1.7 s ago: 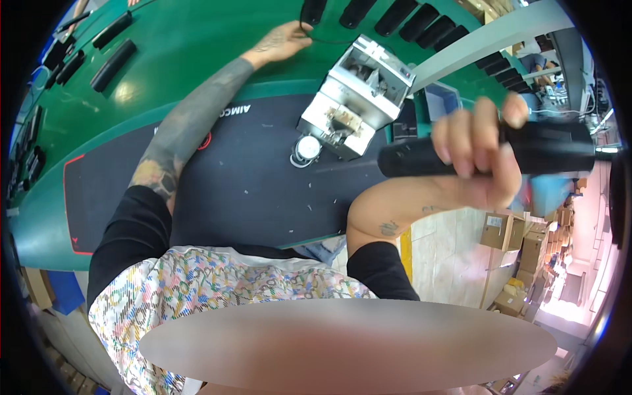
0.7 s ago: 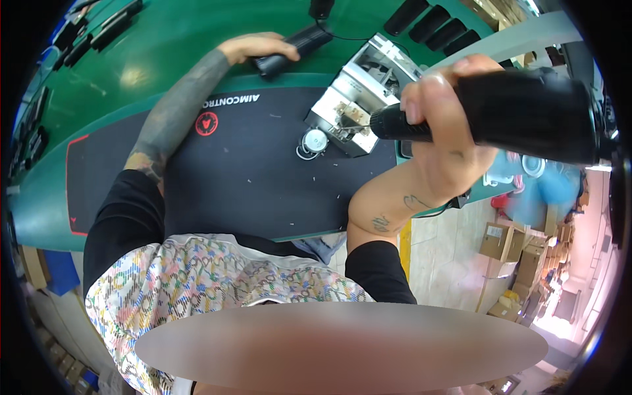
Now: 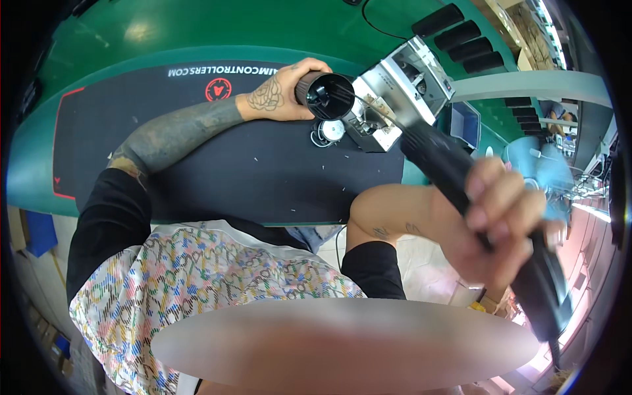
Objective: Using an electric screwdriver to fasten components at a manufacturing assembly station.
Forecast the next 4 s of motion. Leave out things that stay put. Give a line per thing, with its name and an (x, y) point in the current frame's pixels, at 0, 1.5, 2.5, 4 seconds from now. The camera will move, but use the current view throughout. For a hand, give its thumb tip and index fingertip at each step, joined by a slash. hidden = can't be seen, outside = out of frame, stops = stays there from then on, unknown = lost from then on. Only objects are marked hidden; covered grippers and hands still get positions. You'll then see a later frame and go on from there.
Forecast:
black electric screwdriver: (489, 222) (504, 227) (492, 207) (480, 140)
black cylindrical housing: (324, 94) (321, 85) (321, 78) (311, 75)
left hand: (322, 111)/(331, 75) (320, 105)/(324, 65) (316, 99)/(320, 57) (320, 96)/(320, 57)
right hand: (521, 260)/(556, 242) (544, 264)/(566, 234) (526, 239)/(517, 225) (456, 114)/(479, 102)

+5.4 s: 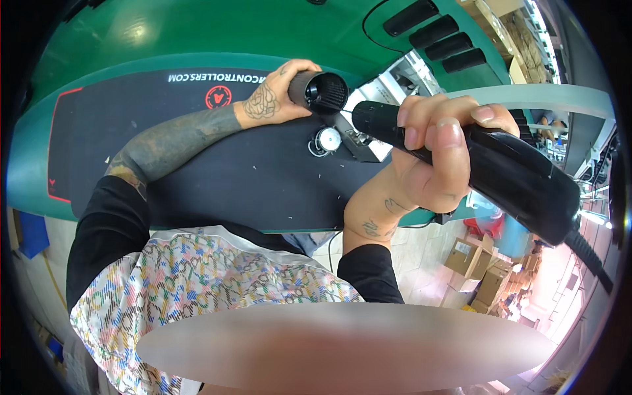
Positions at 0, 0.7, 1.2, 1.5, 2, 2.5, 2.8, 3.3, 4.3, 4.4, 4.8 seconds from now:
black electric screwdriver: (469, 158) (465, 146) (493, 193) (511, 227) (515, 235) (508, 242) (490, 242) (497, 243) (495, 239) (488, 259) (479, 175)
black cylindrical housing: (318, 92) (319, 86) (272, 43) (152, 13) outside outside outside hidden hidden hidden hidden
black cylindrical housing: (410, 17) (410, 17) (410, 17) (410, 17) (410, 17) (451, 56) (343, 58) (336, 93) (334, 101) stops
left hand: (316, 109)/(317, 71) (317, 108)/(319, 72) (266, 53)/(277, 28) (208, 15)/outside (381, 33)/(371, 4) (376, 23)/(363, 15) (314, 79)/(311, 47) (327, 114)/(339, 74) (320, 112)/(334, 81) stops
right hand: (448, 133)/(492, 101) (427, 120)/(472, 91) (505, 182)/(529, 172) (522, 218)/(546, 202) (523, 262)/(548, 231) (528, 277)/(550, 252) (522, 298)/(540, 277) (528, 281)/(525, 271) (531, 277)/(547, 249) (523, 301)/(538, 282) (466, 167)/(521, 149)

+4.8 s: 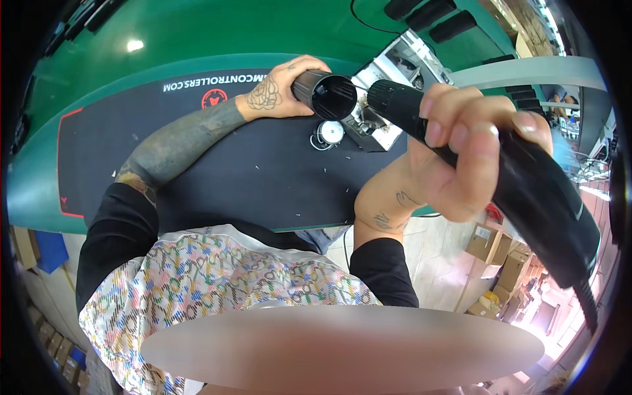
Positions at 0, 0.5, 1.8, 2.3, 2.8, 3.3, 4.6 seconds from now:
black electric screwdriver: (489, 163) (486, 153) (504, 243) (489, 135) (500, 239) (508, 198) (515, 188)
black cylindrical housing: (324, 94) (322, 88) (318, 84) (324, 81) (320, 62) (319, 81) (323, 82)
left hand: (318, 106)/(329, 72) (322, 105)/(328, 71) (316, 98)/(324, 62) (316, 98)/(324, 60) (319, 87)/(315, 46) (315, 96)/(316, 58) (316, 93)/(320, 57)
right hand: (473, 154)/(537, 128) (475, 127)/(526, 107) (540, 297)/(564, 263) (472, 94)/(473, 82) (534, 276)/(539, 268) (545, 224)/(568, 186) (521, 179)/(562, 164)

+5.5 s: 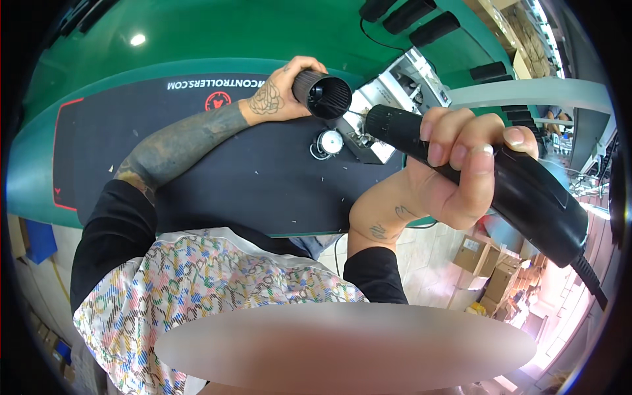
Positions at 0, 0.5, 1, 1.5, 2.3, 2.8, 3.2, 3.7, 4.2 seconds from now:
black electric screwdriver: (481, 170) (477, 155) (471, 145) (464, 150) (511, 176) (519, 258) (509, 258) (482, 185) (476, 166)
black cylindrical housing: (322, 94) (336, 90) (351, 87) (329, 91) (111, 10) (111, 10) (111, 10) (111, 10) hidden
black cylindrical housing: (376, 7) (376, 7) (376, 7) (376, 7) (376, 7) outside (330, 66) (325, 108) (322, 101)
right hand: (472, 150)/(530, 134) (451, 117)/(493, 87) (430, 103)/(470, 70) (409, 102)/(451, 79) (489, 147)/(516, 130) (526, 315)/(576, 253) (528, 315)/(566, 273) (433, 153)/(491, 140) (428, 110)/(478, 97)

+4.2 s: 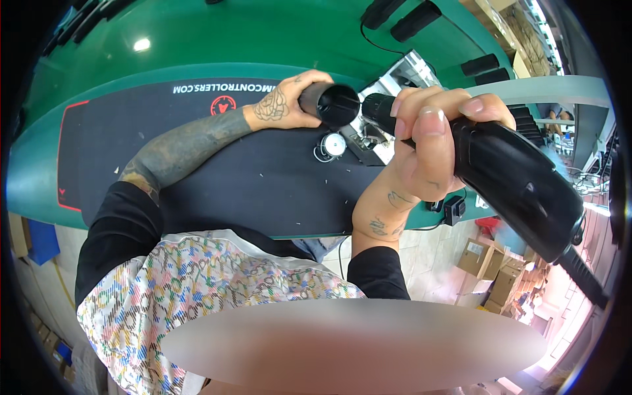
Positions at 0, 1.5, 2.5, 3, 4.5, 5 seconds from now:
black electric screwdriver: (476, 160) (481, 164) (507, 161) (489, 228) (485, 174) (472, 152)
left hand: (321, 122)/(334, 83) (326, 119)/(336, 79) (318, 109)/(323, 74) (316, 115)/(328, 80) (317, 114)/(325, 77) (318, 113)/(324, 76)
right hand: (430, 109)/(476, 94) (444, 112)/(494, 90) (477, 132)/(500, 113) (520, 264)/(547, 231) (466, 148)/(503, 125) (438, 108)/(482, 93)

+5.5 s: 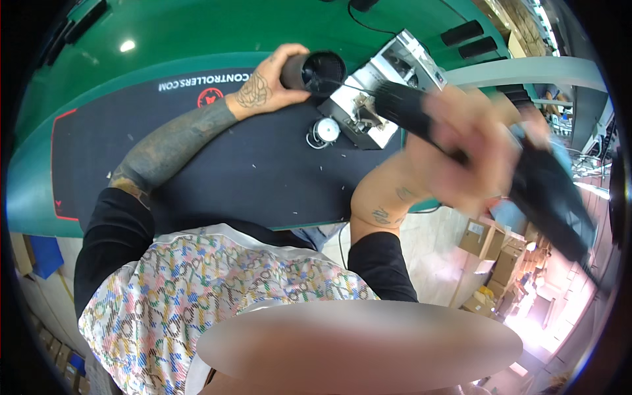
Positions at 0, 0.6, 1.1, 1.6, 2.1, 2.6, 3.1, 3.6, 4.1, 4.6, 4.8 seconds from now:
black electric screwdriver: (489, 158) (505, 187) (474, 145) (472, 154) (456, 128) (506, 202) (502, 226) (461, 128) (448, 122) (518, 183) (516, 153)
black cylindrical housing: (313, 73) (315, 83) (308, 79) (305, 80) (304, 81) (305, 64) (307, 79) (305, 76) (299, 81) (142, 41) (154, 17)
left hand: (308, 92)/(307, 51) (310, 97)/(312, 60) (307, 96)/(314, 61) (312, 95)/(315, 64) (307, 98)/(315, 64) (308, 86)/(308, 48) (311, 93)/(310, 58) (311, 94)/(308, 58) (309, 95)/(314, 57) (186, 26)/(180, 3) (302, 6)/outside
right hand: (505, 161)/(527, 140) (544, 213)/(558, 175) (421, 105)/(489, 84) (445, 127)/(517, 110) (384, 85)/(448, 71) (512, 197)/(538, 177) (540, 265)/(556, 238) (408, 93)/(460, 59) (359, 88)/(411, 62) (501, 144)/(533, 121) (480, 133)/(513, 101)

